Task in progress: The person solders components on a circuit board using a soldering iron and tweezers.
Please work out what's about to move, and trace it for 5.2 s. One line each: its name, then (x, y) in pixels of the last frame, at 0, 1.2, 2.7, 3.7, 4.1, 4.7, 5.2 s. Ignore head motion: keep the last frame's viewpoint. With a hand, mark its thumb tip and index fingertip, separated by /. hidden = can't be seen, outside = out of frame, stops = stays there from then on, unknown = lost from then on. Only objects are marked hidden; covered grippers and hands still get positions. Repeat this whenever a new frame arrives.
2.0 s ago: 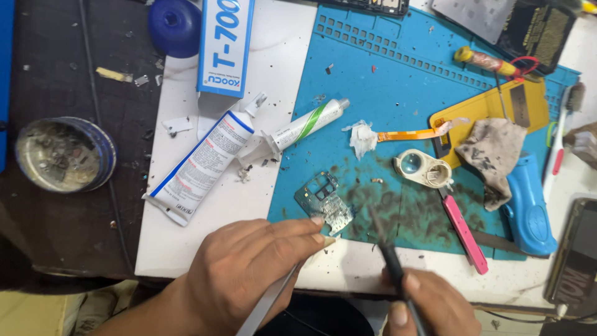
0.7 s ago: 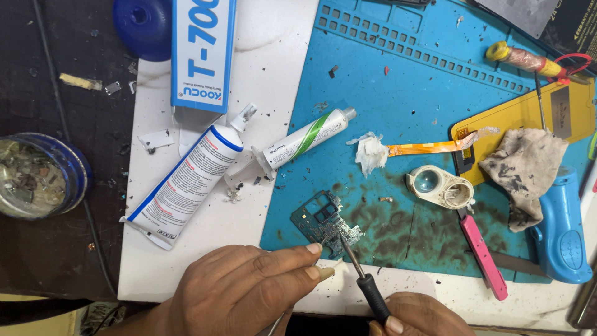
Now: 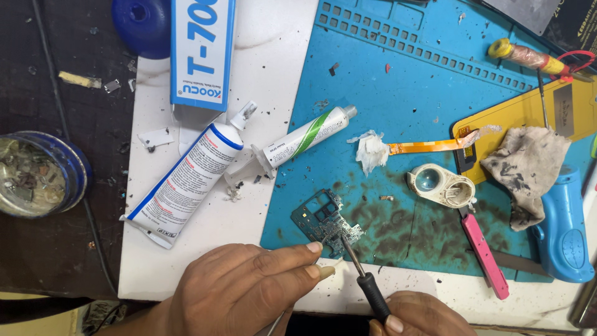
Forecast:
right hand: (391, 318)/(392, 307) (387, 323)/(387, 315) (385, 325)/(384, 320) (388, 321)/(390, 316) (388, 322)/(387, 321) (379, 316)/(387, 314) (384, 320)/(390, 313)

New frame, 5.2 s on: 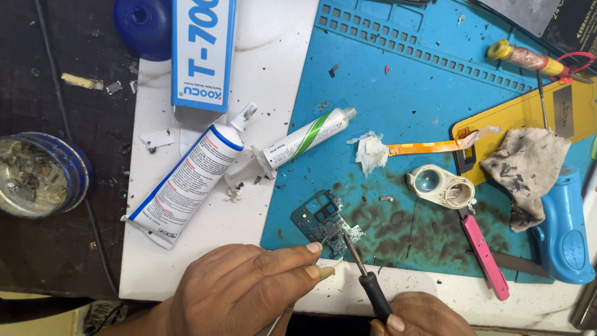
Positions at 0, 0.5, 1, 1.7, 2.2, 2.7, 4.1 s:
small green circuit board: (325, 221) (325, 221) (325, 221) (317, 221) (323, 232) stops
black-handled soldering iron: (372, 289) (372, 290) (385, 297) (366, 255) (363, 246) (413, 281) (369, 283)
metal tweezers: (281, 316) (280, 317) (279, 321) (165, 301) (188, 335) (248, 328) (273, 315)
left hand: (302, 281)/(303, 272) (302, 282)/(303, 274) (307, 282)/(308, 272) (251, 266)/(232, 240) (231, 323)/(218, 283) (295, 277)/(311, 263) (296, 280)/(312, 264)
right hand: (385, 320)/(391, 314) (389, 317)/(392, 320) (402, 326)/(400, 312) (320, 252)/(361, 228) (282, 249)/(373, 209) (410, 326)/(432, 291) (372, 312)/(390, 299)

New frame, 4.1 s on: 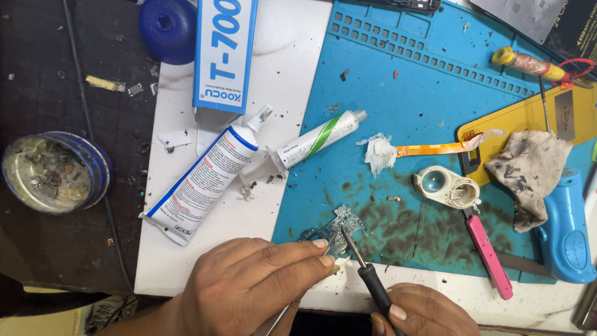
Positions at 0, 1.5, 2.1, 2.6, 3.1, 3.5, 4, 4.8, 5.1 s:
right hand: (376, 311)/(394, 298) (399, 314)/(390, 310) (397, 313)/(389, 325) (381, 315)/(393, 301) (380, 310)/(383, 307) (394, 308)/(392, 304) (394, 317)/(387, 324) (385, 323)/(407, 298) (406, 310)/(404, 332)

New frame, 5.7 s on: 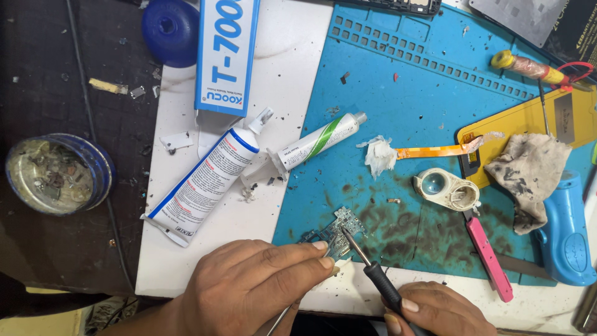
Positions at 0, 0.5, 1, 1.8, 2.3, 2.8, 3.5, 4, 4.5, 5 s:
small green circuit board: (337, 232) (337, 232) (341, 246) (327, 243) (335, 232) stops
black-handled soldering iron: (382, 282) (382, 283) (402, 291) (413, 278) (381, 283) (378, 281) stops
metal tweezers: (285, 312) (282, 313) (215, 321) (213, 313) (245, 296) (252, 293) stops
left hand: (300, 281)/(322, 263) (307, 280)/(324, 262) (293, 269)/(285, 255) (285, 270)/(282, 258) (294, 258)/(293, 248) (296, 258)/(294, 245) (296, 259)/(293, 246) (295, 261)/(295, 246) stops
right hand: (409, 307)/(405, 331) (415, 307)/(407, 313) (317, 284)/(408, 244) (375, 322)/(406, 269) (389, 301)/(409, 291) (382, 300)/(400, 289) (385, 299)/(401, 287) stops

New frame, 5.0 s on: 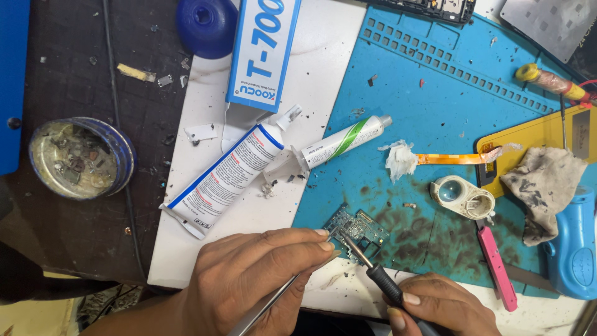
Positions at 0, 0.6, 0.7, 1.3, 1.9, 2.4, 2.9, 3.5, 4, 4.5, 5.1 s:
small green circuit board: (356, 234) (356, 234) (356, 234) (356, 234) (356, 234) (356, 234) (355, 230) (345, 222) stops
black-handled soldering iron: (385, 283) (385, 283) (386, 282) (385, 284) (384, 284) (415, 288) (401, 264) (427, 274) (386, 297) stops
metal tweezers: (279, 292) (280, 292) (280, 292) (281, 292) (280, 291) (279, 293) (241, 301) (255, 295) (266, 299) stops
left hand: (318, 264)/(321, 249) (319, 266)/(320, 248) (319, 265)/(321, 249) (319, 263)/(322, 249) (319, 266)/(321, 250) (317, 261)/(320, 247) (314, 264)/(312, 251) (311, 267)/(310, 254) stops
right hand: (394, 304)/(410, 291) (396, 303)/(412, 288) (394, 304)/(409, 289) (395, 304)/(409, 287) (393, 305)/(410, 288) (399, 308)/(424, 293) (376, 245)/(391, 235) (434, 325)/(452, 275) (418, 326)/(413, 314) (397, 324)/(400, 308) (408, 318)/(401, 319)

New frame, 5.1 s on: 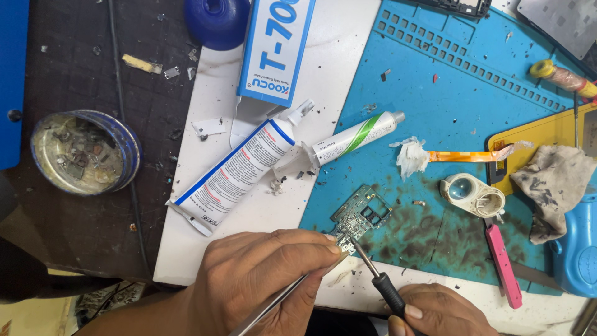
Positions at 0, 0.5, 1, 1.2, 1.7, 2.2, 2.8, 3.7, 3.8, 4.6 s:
right hand: (410, 310)/(404, 311) (396, 314)/(406, 300) (399, 314)/(405, 305) (404, 316)/(400, 315) (398, 313)/(396, 308) (392, 314)/(403, 304) (397, 319)/(404, 303) (403, 314)/(401, 304) (397, 317)/(406, 302) (393, 313)/(406, 306)

